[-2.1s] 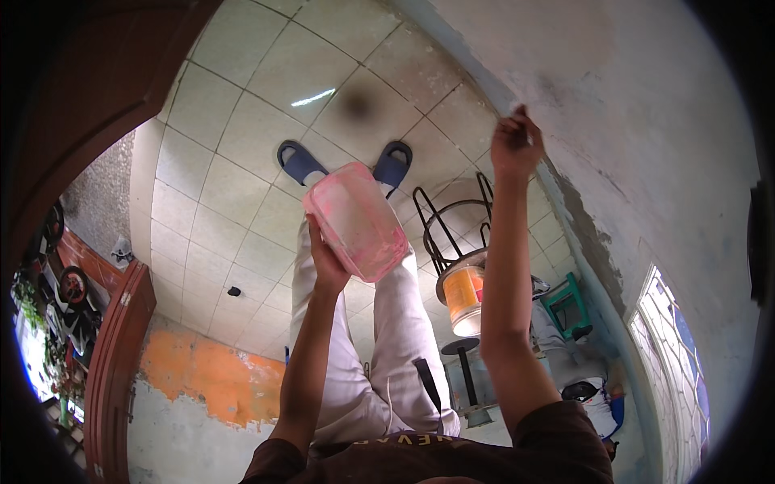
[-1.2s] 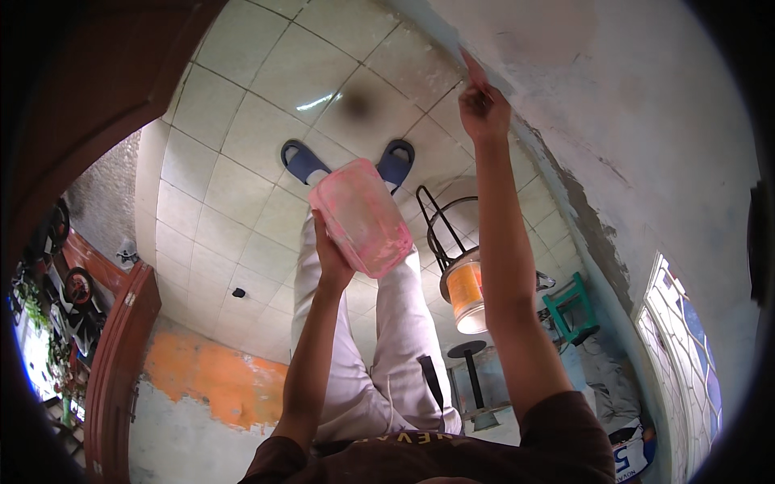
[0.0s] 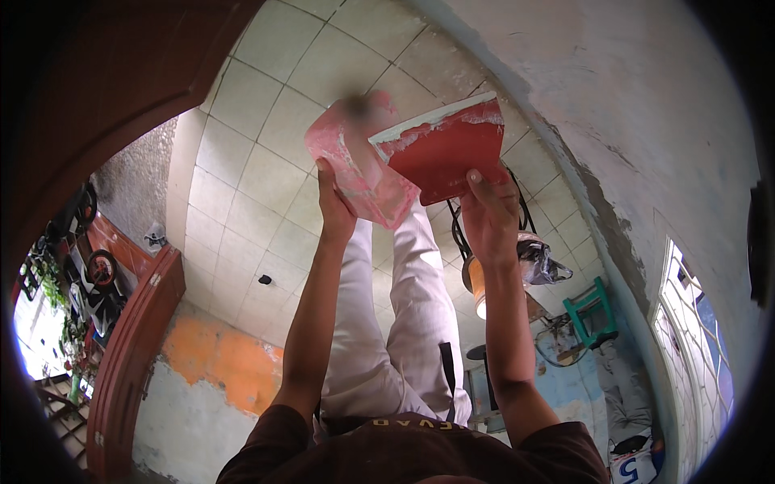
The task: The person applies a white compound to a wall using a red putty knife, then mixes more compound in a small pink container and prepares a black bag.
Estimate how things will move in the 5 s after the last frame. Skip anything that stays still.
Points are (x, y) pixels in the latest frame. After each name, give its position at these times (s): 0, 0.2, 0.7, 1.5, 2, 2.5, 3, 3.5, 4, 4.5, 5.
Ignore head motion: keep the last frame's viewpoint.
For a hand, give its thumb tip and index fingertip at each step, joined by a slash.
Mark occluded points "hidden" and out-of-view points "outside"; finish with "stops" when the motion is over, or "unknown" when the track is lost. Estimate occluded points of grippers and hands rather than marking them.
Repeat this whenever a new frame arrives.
pink plastic container: (362, 161) (358, 160) (349, 151) (375, 162) (371, 162) (387, 169) (387, 186) (369, 200) (386, 201) (375, 199) (385, 197)
red putty knife: (444, 146) (444, 150) (441, 156) (456, 163) (459, 169) (475, 143) (481, 117) (493, 76) (578, 89) (537, 56) (502, 85)
left hand: (312, 161)/(336, 137) (311, 164)/(335, 138) (318, 172)/(330, 145) (332, 188)/(346, 151) (333, 180)/(344, 146) (371, 192)/(365, 143) (380, 207)/(368, 154) (356, 198)/(353, 177) (370, 199)/(369, 177) (363, 195)/(360, 177) (372, 193)/(366, 173)
right hand: (477, 173)/(469, 153) (474, 176)/(468, 166) (473, 180)/(465, 166) (486, 155)/(479, 142) (480, 154)/(476, 147) (496, 127)/(493, 125) (506, 105)/(502, 102) (505, 76)/(502, 67) (580, 117)/(576, 94) (549, 76)/(545, 61) (508, 85)/(506, 70)

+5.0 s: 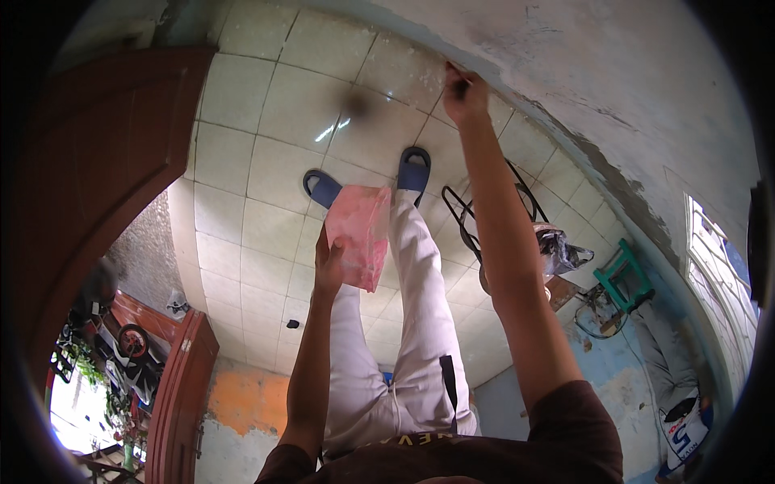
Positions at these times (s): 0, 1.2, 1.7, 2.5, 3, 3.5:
pink plastic container: (358, 235) (353, 227) (356, 226) (348, 221) (349, 226) (370, 220)
red putty knife: (454, 74) (480, 30) (454, 69) (495, 98) (487, 27) (455, 72)
left hand: (340, 236)/(335, 213) (327, 225)/(335, 216) (332, 222)/(334, 208) (323, 219)/(330, 209) (327, 220)/(329, 209) (348, 217)/(349, 205)
right hand: (459, 72)/(453, 57) (489, 42)/(491, 40) (467, 84)/(468, 81) (503, 104)/(504, 101) (517, 46)/(505, 32) (466, 67)/(457, 60)

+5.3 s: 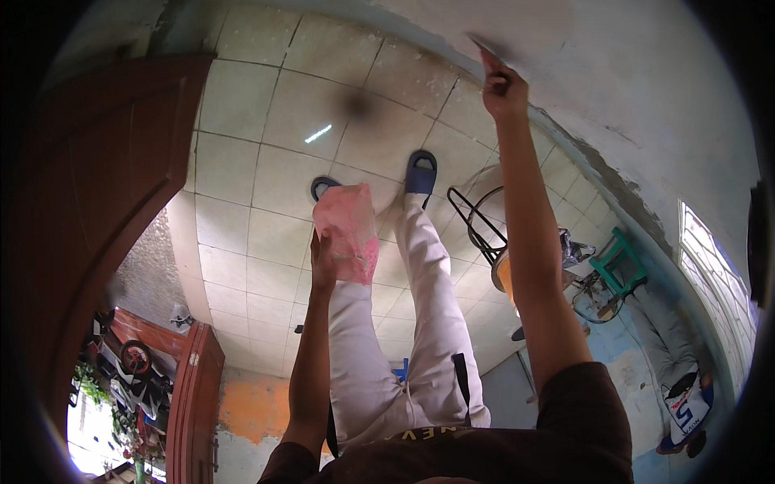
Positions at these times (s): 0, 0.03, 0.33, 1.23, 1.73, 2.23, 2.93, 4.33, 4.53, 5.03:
pink plastic container: (348, 231) (341, 233) (355, 225) (360, 228) (350, 229) (365, 239) (337, 238) (343, 236) (352, 238) (337, 238)
red putty knife: (488, 57) (485, 52) (573, 103) (574, 95) (448, 34) (532, 120) (355, 13) (422, 38) (467, 38) (510, 103)
left hand: (326, 231)/(334, 222) (321, 232)/(329, 222) (328, 226)/(337, 217) (335, 227)/(342, 216) (325, 230)/(331, 219) (337, 237)/(341, 229) (309, 242)/(316, 232) (319, 239)/(323, 229) (326, 239)/(331, 230) (309, 238)/(320, 221)
right hand: (506, 68)/(500, 56) (509, 66)/(501, 54) (574, 120)/(568, 99) (575, 122)/(565, 96) (469, 53)/(456, 39) (545, 127)/(540, 115) (357, 25)/(356, 20) (435, 47)/(428, 39) (494, 61)/(480, 46) (532, 114)/(519, 91)

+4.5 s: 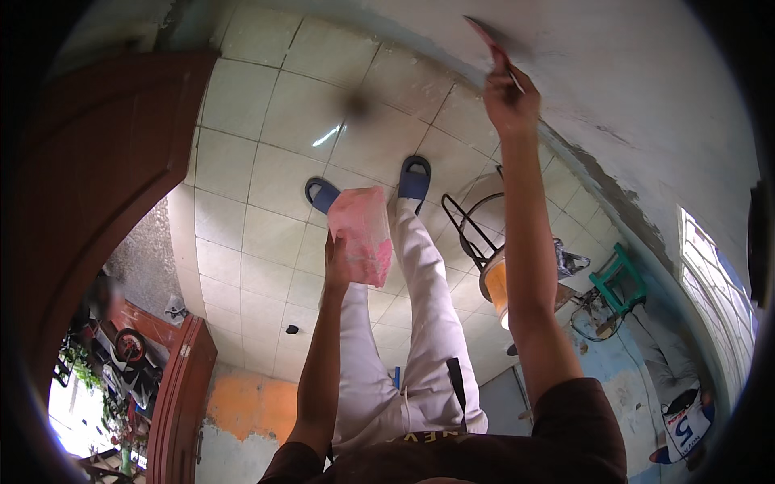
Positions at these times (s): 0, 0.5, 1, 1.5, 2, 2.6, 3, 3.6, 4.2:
pink plastic container: (361, 234) (347, 230) (361, 240) (383, 247) (399, 248) (387, 246) (360, 238) (388, 233) (353, 226)
red putty knife: (490, 45) (529, 111) (610, 139) (563, 61) (497, 78) (550, 143) (428, 60) (597, 94) (424, 44)
left hand: (335, 233)/(340, 224) (320, 228)/(331, 213) (333, 240)/(341, 228) (363, 246)/(362, 229) (375, 247)/(373, 229) (362, 245)/(368, 232) (338, 238)/(339, 222) (366, 230)/(368, 214) (332, 224)/(335, 208)
right hand: (516, 69)/(503, 54) (549, 122)/(538, 99) (614, 157)/(610, 121) (588, 99)/(575, 75) (511, 98)/(505, 84) (557, 149)/(550, 126) (441, 66)/(432, 61) (613, 143)/(604, 109) (440, 50)/(433, 42)

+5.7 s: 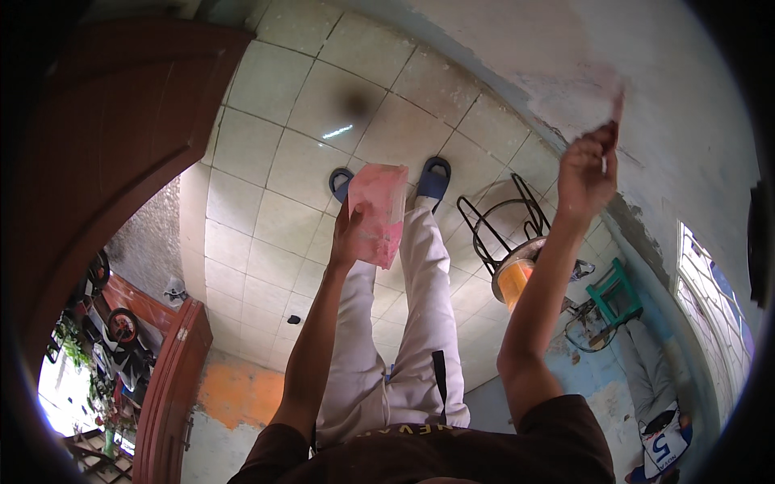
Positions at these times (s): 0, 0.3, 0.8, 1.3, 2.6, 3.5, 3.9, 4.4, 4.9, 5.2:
pink plastic container: (378, 214) (364, 216) (257, 303) outside hidden hidden outside outside outside outside
red putty knife: (616, 109) (511, 127) (407, 433) hidden hidden hidden hidden hidden hidden hidden
left hand: (355, 206)/(359, 194) (324, 209)/(345, 198) (151, 310)/(236, 221) outside/(126, 438) unknown
right hand: (605, 141)/(602, 118) (527, 152)/(524, 151) (461, 454)/(466, 424) unknown

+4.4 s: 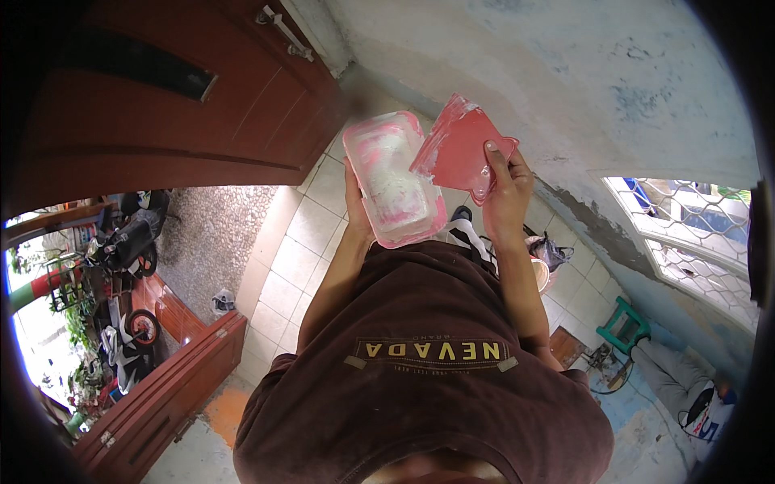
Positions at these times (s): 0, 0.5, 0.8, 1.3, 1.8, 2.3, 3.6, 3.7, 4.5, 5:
pink plastic container: (395, 179) (421, 186) (413, 181) (410, 187) (414, 183) (415, 176) (405, 185) (399, 183) (410, 201) (413, 215)
red putty knife: (463, 148) (518, 153) (477, 165) (453, 154) (455, 155) (463, 155) (474, 159) (482, 161) (474, 174) (476, 129)
left hand: (343, 161)/(385, 144) (369, 161)/(410, 151) (362, 163)/(400, 149) (366, 178)/(396, 157) (383, 179)/(412, 164) (387, 188)/(406, 165) (375, 183)/(391, 169) (362, 176)/(383, 164) (384, 192)/(394, 192) (389, 203)/(397, 208)
right hand: (493, 148)/(486, 144) (512, 150)/(472, 135) (500, 153)/(485, 142) (480, 156)/(484, 147) (481, 160)/(484, 151) (488, 160)/(486, 148) (497, 162)/(487, 152) (503, 164)/(497, 153) (481, 176)/(480, 175) (483, 131)/(481, 128)

